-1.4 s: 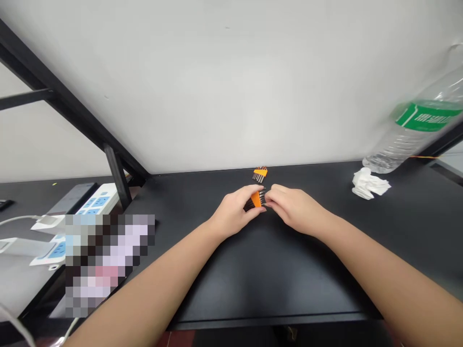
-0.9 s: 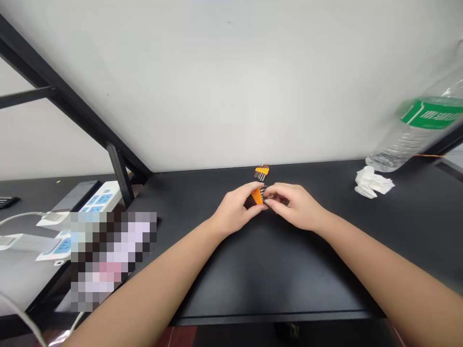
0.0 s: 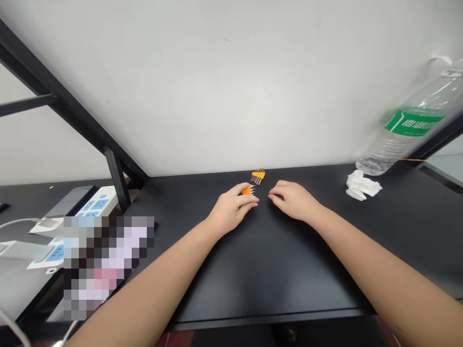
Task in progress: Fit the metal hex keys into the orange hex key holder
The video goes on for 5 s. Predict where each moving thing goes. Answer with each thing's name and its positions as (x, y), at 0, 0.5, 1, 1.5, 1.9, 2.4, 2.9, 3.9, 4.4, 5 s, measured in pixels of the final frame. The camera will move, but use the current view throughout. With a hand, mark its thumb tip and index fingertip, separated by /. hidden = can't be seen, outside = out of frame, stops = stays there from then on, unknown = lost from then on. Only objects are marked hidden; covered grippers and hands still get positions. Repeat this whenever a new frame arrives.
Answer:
orange hex key holder: (247, 191) (240, 195) (239, 189) (235, 193) (233, 192) (239, 193) (243, 195) (236, 189) (243, 192) (237, 191)
crumpled white tissue: (362, 186) (362, 186) (368, 183) (329, 168) stops
largest silver hex key: hidden hidden hidden hidden hidden (242, 189) (249, 191) (256, 195) (253, 197) (249, 200)
silver hex key: hidden hidden hidden hidden hidden hidden hidden hidden (249, 195) (261, 187)
left hand: (255, 203)/(260, 203) (239, 196)/(249, 184) (236, 194)/(244, 182) (235, 186)/(239, 183) (229, 192)/(237, 184) (236, 190)/(243, 179) (240, 193)/(244, 181) (235, 189)/(236, 179) (242, 192)/(246, 183) (234, 187)/(238, 181)
right hand: (272, 196)/(270, 200) (257, 206)/(253, 187) (307, 182)/(310, 173) (282, 182)/(277, 174) (260, 180)/(254, 176) (246, 196)/(242, 192) (248, 195)/(248, 191) (266, 190)/(267, 187) (253, 201)/(250, 193) (272, 184)/(269, 184)

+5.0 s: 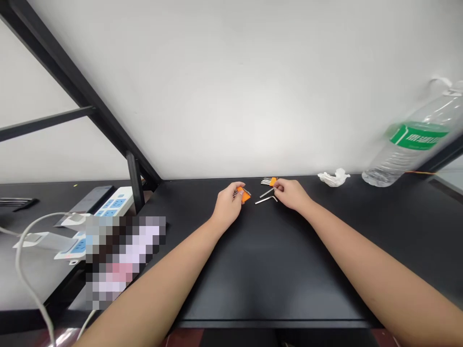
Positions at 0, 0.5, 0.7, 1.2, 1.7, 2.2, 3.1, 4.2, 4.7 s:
orange hex key holder: (245, 195) (248, 196) (251, 196) (243, 193) (252, 196) (254, 199) (246, 194) (254, 200) (253, 200)
left hand: (241, 191)/(245, 185) (246, 193)/(249, 187) (250, 195)/(252, 187) (241, 191)/(244, 186) (248, 195)/(252, 188) (252, 198)/(257, 192) (245, 195)/(248, 187) (255, 200)/(257, 189) (252, 200)/(255, 191)
right hand: (278, 190)/(274, 190) (265, 199)/(263, 200) (258, 202)/(256, 197) (265, 196)/(269, 197) (262, 200)/(260, 196) (260, 201)/(256, 201) (273, 196)/(268, 195) (262, 201)/(258, 199) (270, 197)/(266, 196)

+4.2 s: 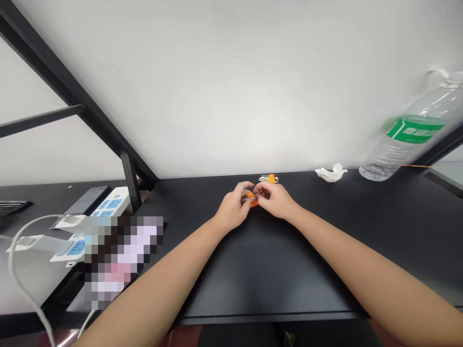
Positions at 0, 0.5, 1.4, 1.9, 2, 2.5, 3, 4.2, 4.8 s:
orange hex key holder: (252, 199) (251, 198) (252, 198) (248, 197) (249, 197) (252, 200) (243, 196) (241, 188) (241, 187)
left hand: (252, 198)/(255, 187) (250, 198)/(252, 189) (253, 198)/(254, 188) (247, 197)/(251, 189) (248, 197)/(251, 189) (253, 200)/(255, 190) (245, 199)/(249, 188) (239, 194)/(243, 182) (238, 193)/(241, 181)
right hand: (260, 199)/(256, 197) (268, 195)/(264, 193) (257, 199)/(254, 199) (271, 193)/(266, 193) (270, 194)/(266, 197) (256, 198)/(253, 197) (272, 193)/(266, 193) (267, 196)/(263, 197) (265, 206)/(264, 207)

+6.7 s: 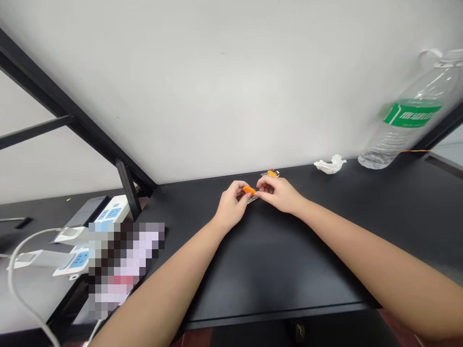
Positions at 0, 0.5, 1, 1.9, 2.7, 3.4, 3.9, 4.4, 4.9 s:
orange hex key holder: (249, 190) (241, 186) (241, 187) (248, 195) (241, 188) (238, 189) (239, 193) (245, 198) (240, 194)
left hand: (252, 193)/(250, 189) (246, 189)/(243, 186) (246, 191)/(243, 187) (251, 196)/(252, 194) (245, 190)/(244, 189) (244, 189)/(240, 190) (247, 191)/(243, 197) (251, 195)/(249, 201) (246, 194)/(245, 197)
right hand: (258, 192)/(258, 191) (262, 195)/(259, 198) (264, 203)/(264, 205) (262, 192)/(259, 196) (263, 200)/(263, 201) (266, 200)/(265, 202) (262, 193)/(262, 198) (251, 194)/(256, 200) (265, 193)/(261, 193)

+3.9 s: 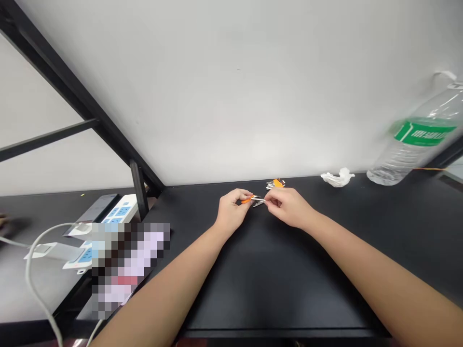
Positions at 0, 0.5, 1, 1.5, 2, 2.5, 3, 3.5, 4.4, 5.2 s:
left hand: (254, 198)/(250, 204) (258, 203)/(255, 208) (253, 201)/(252, 204) (251, 196)/(249, 197) (253, 200)/(250, 199) (253, 201)/(252, 203) (253, 204)/(254, 206) (252, 209)/(256, 209) (251, 201)/(250, 203) (252, 202)/(251, 205)
right hand: (269, 202)/(268, 206) (258, 202)/(263, 208) (272, 201)/(267, 202) (270, 203)/(265, 204) (275, 207)/(275, 209) (266, 203)/(264, 207) (266, 203)/(263, 207) (257, 211)/(261, 214) (268, 203)/(265, 205) (267, 205)/(266, 208)

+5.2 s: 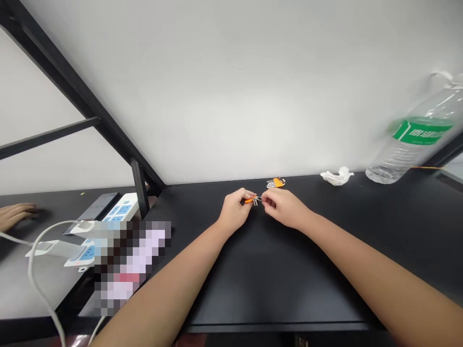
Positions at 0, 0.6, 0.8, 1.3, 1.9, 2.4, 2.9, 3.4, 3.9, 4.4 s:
orange hex key holder: (248, 200) (250, 202) (253, 202) (251, 199) (247, 200) (247, 199) (250, 200) (250, 201) (256, 206) (252, 203)
right hand: (267, 204)/(265, 206) (270, 202)/(266, 206) (273, 201)/(267, 206) (264, 202)/(259, 203) (270, 199)/(265, 197) (271, 203)/(271, 207) (268, 208)/(266, 208) (268, 203)/(265, 208) (260, 207)/(257, 209) (266, 200)/(261, 193)

